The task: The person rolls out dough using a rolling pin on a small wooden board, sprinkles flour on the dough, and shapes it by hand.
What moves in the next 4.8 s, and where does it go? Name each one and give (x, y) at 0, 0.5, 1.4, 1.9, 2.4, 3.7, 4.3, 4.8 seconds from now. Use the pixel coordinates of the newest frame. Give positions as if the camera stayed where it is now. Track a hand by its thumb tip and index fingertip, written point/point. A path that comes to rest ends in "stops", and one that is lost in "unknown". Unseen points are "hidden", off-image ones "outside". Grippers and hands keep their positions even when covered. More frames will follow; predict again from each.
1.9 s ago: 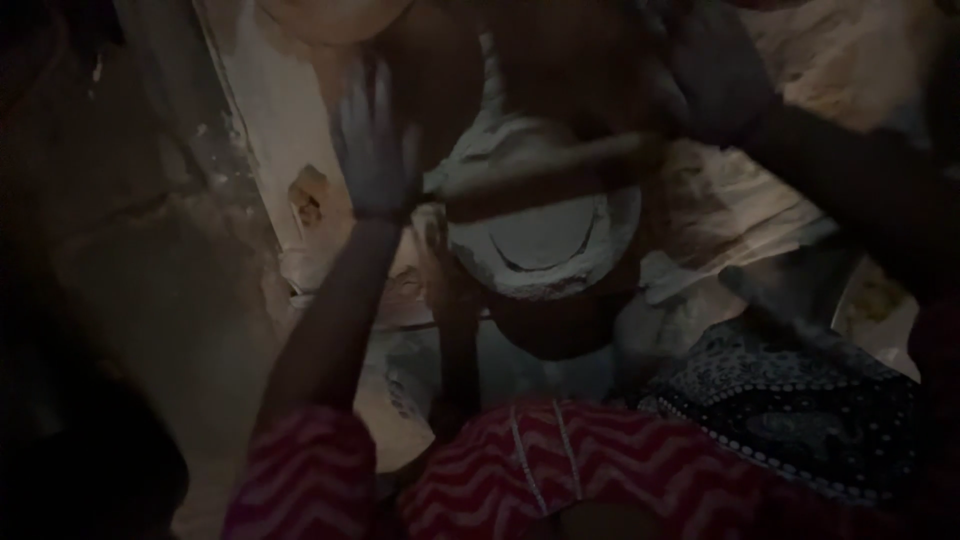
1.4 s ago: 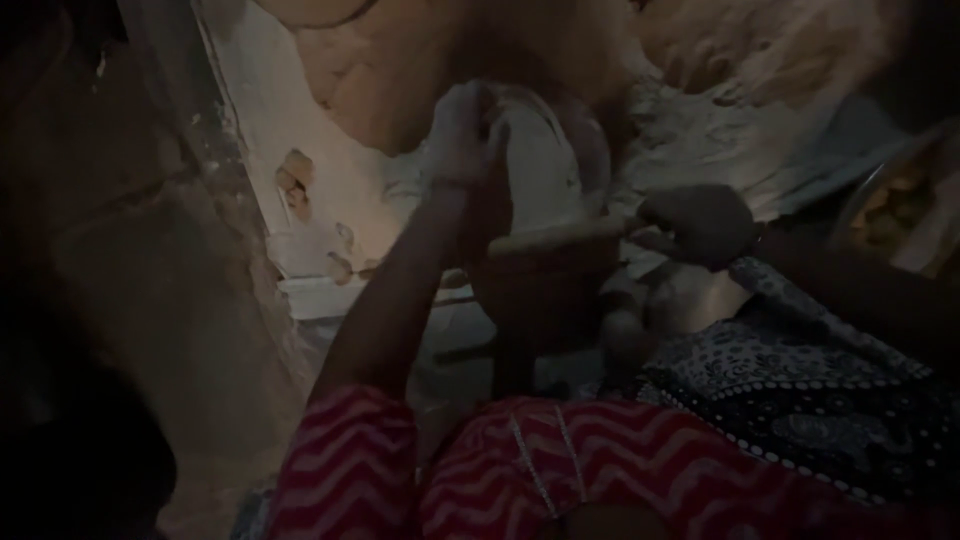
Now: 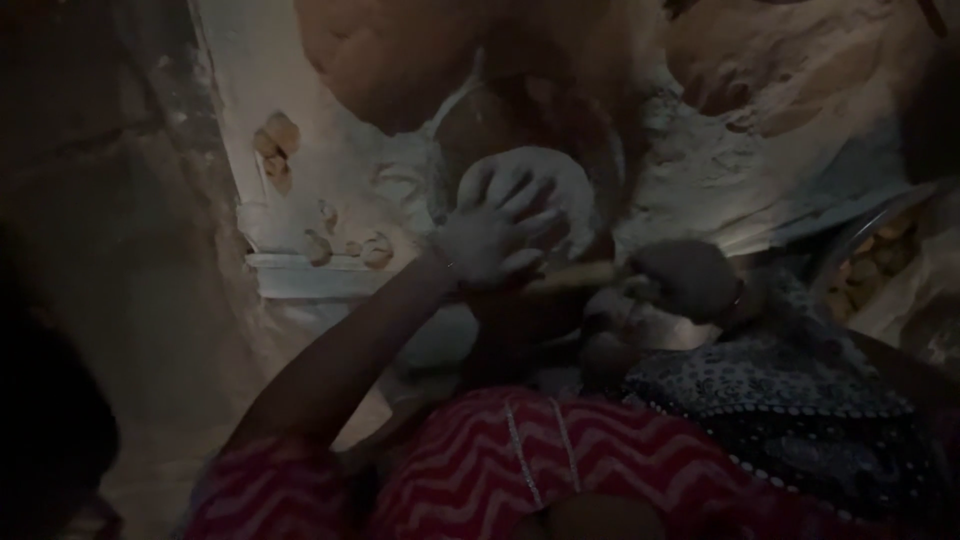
wooden rolling pin: (552, 279) (537, 162) (537, 249) (531, 292) (551, 216) (530, 270) (537, 217) (537, 253)
flat round of dough: (528, 198) (527, 195) (526, 174) (514, 177) (531, 176) (507, 173) (532, 182) (532, 182)
left hand: (531, 248)/(555, 200) (423, 111)/(403, 46) (531, 215)/(548, 164) (510, 212)/(537, 150) (477, 198)/(449, 122) (507, 242)/(550, 205) (455, 187)/(433, 119) (430, 203)/(428, 151)
right hand: (630, 286)/(634, 267) (670, 119)/(681, 58) (629, 271)/(611, 231) (630, 281)/(611, 258) (665, 222)/(659, 196) (622, 278)/(613, 249) (660, 202)/(661, 183) (658, 185)/(651, 145)

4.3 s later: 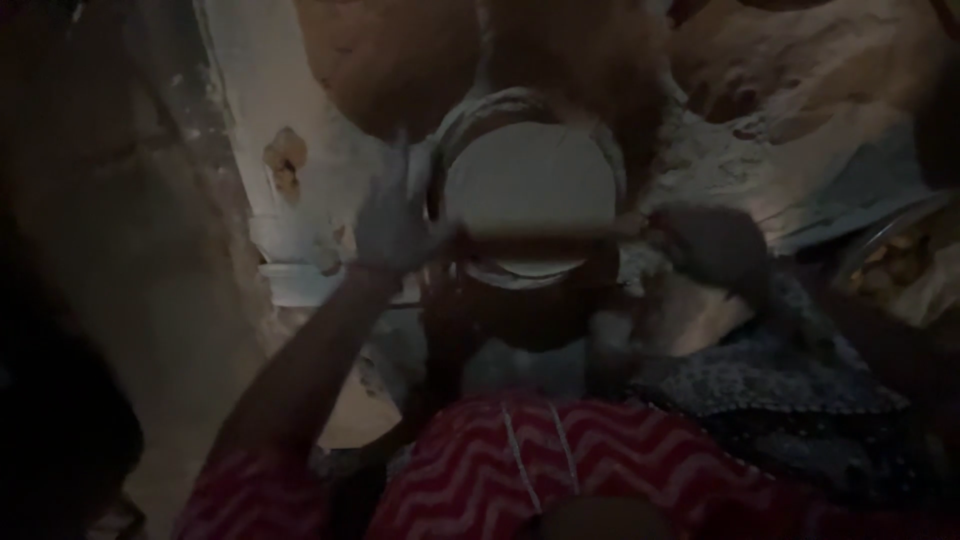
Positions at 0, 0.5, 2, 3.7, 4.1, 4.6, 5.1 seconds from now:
wooden rolling pin: (540, 231) (540, 268) (530, 133) (539, 189) (552, 280) (541, 247) (556, 310)
left hand: (460, 202)/(440, 138) (437, 218)/(435, 168) (414, 82)/(387, 20) (442, 149)/(404, 80) (442, 270)/(444, 239) (456, 228)/(433, 169) (584, 231)/(600, 164)
right hand: (659, 217)/(660, 199) (657, 201)/(649, 163) (654, 109)/(665, 83) (663, 169)/(689, 157) (666, 260)/(655, 218) (650, 251)/(625, 221) (640, 303)/(626, 279)

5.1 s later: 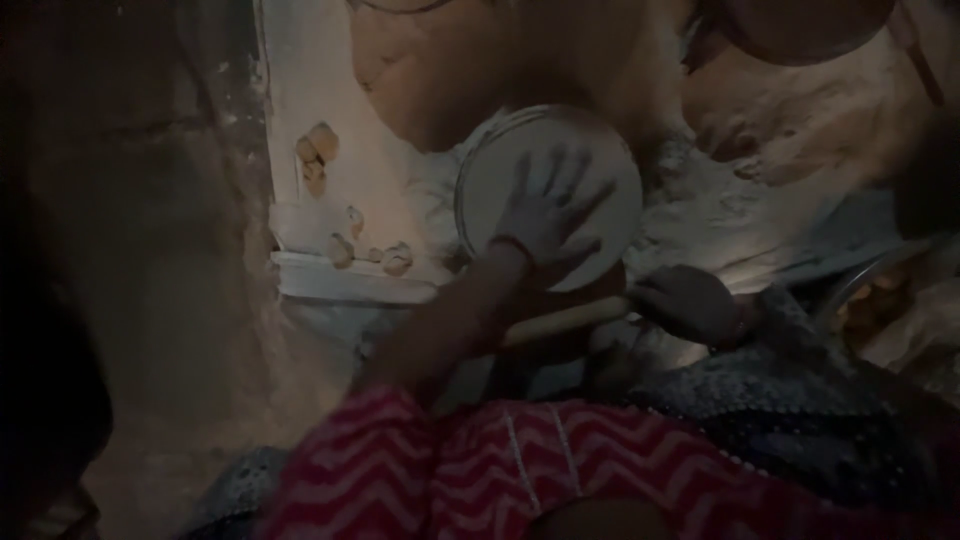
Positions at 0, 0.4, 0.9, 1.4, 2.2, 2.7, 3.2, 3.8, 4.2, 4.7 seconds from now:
wooden rolling pin: (558, 322) (537, 225) (548, 250) (547, 257) (546, 266) stops
flat round of dough: (549, 198) (545, 200) (545, 200) (540, 191) (539, 105) (539, 105) (576, 99) (453, 30) outside outside
left hand: (591, 247)/(608, 185) (453, 190)/(420, 132) (455, 220)/(441, 172) (463, 166)/(457, 142) (569, 126)/(551, 64) (582, 79)/(568, 44) (517, 146)/(502, 110) (493, 11)/outside outside outside
right hand: (640, 319)/(628, 295) (649, 214)/(654, 182) (639, 268)/(644, 253) (622, 266)/(622, 260) (576, 149)/(570, 120) (555, 116)/(551, 77) (615, 108)/(598, 55) (712, 150)/(693, 144) (728, 176)/(712, 172) (733, 178)/(713, 180)

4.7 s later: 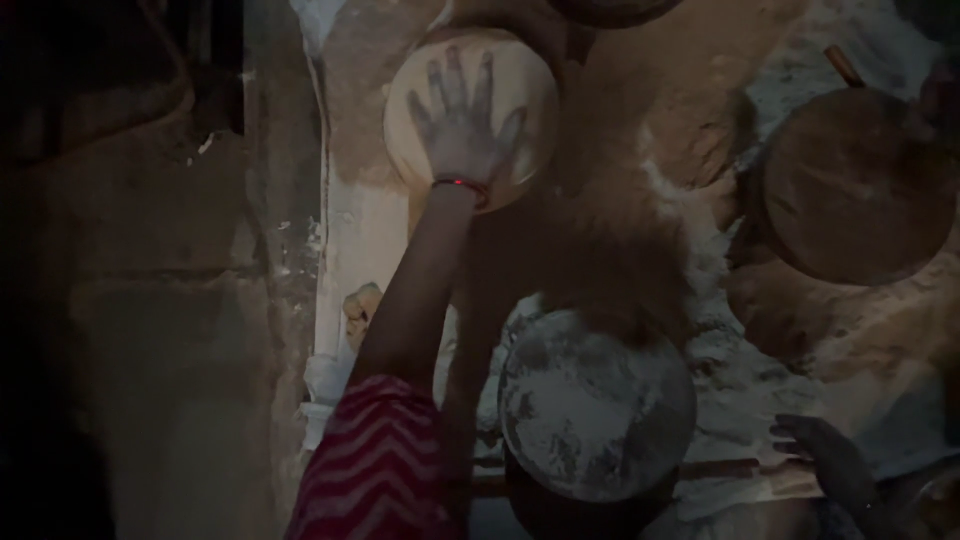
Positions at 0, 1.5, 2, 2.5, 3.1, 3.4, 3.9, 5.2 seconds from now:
flat round of dough: (471, 120) (474, 120) (478, 131) (474, 164) stops
left hand: (525, 121)/(493, 63) (485, 207)/(481, 190) (546, 101)/(511, 33) (521, 273)/(523, 210) (380, 394)/(373, 382) (371, 362)/(386, 364) (522, 417)/(535, 363) (510, 428)/(536, 347)
right hand: (795, 414)/(771, 408) (787, 430)/(765, 421) (790, 457)/(766, 455) (789, 465)/(765, 457) (768, 475)/(750, 459) (783, 485)/(770, 464) (526, 471)/(511, 404) (480, 525)/(464, 401)

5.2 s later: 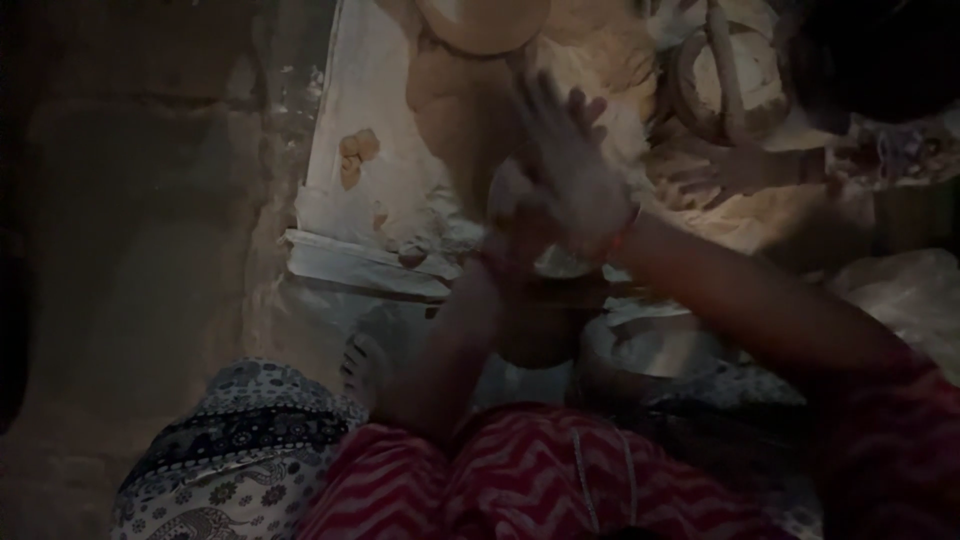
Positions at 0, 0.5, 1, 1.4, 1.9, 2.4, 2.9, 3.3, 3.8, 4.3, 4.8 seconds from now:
small dough ball: hidden (524, 224) hidden hidden hidden hidden (541, 187) (520, 173) (550, 226) stops
left hand: (541, 137)/(562, 88) (552, 249)/(541, 176) (356, 235)/(354, 222) (372, 252)/(364, 233) (558, 267)/(568, 250) (612, 256)/(620, 223) (525, 154)/(537, 133) (445, 229)/(412, 198) (456, 158)/(450, 162) (414, 142)/(417, 126) (457, 183)/(449, 165)
right hand: (513, 203)/(506, 103) (513, 221)/(489, 161) (516, 242)/(505, 190) (533, 233)/(531, 175) (635, 194)/(635, 148) (582, 311)/(567, 293) (548, 235)/(539, 227) (529, 165)/(513, 118) (649, 194)/(639, 178) (644, 218)/(632, 205) (627, 275)/(622, 261)

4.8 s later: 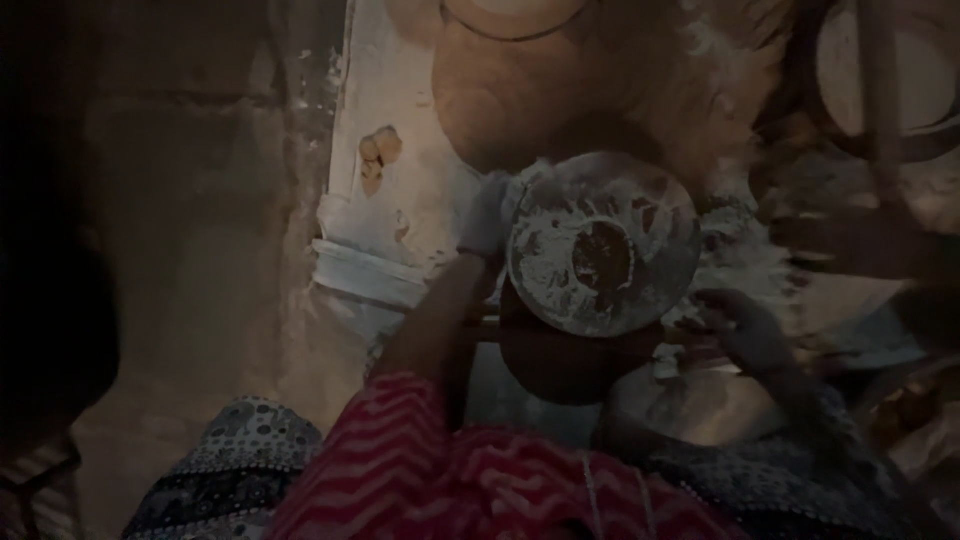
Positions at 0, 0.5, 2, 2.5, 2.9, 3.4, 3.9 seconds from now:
wooden rolling pin: (585, 336) (575, 323) (616, 300) (610, 313) (616, 295) (615, 306) (621, 310)
left hand: (514, 202)/(507, 182) (513, 214)/(505, 203) (544, 275)/(556, 222) (535, 272)/(539, 211) (543, 279)/(548, 223) (536, 272)/(540, 218) (543, 277)/(547, 222)
right hand: (706, 314)/(702, 295) (665, 326)/(663, 309) (709, 308)/(721, 248) (710, 291)/(722, 234) (717, 294)/(725, 241) (706, 316)/(718, 272) (724, 299)/(732, 248)

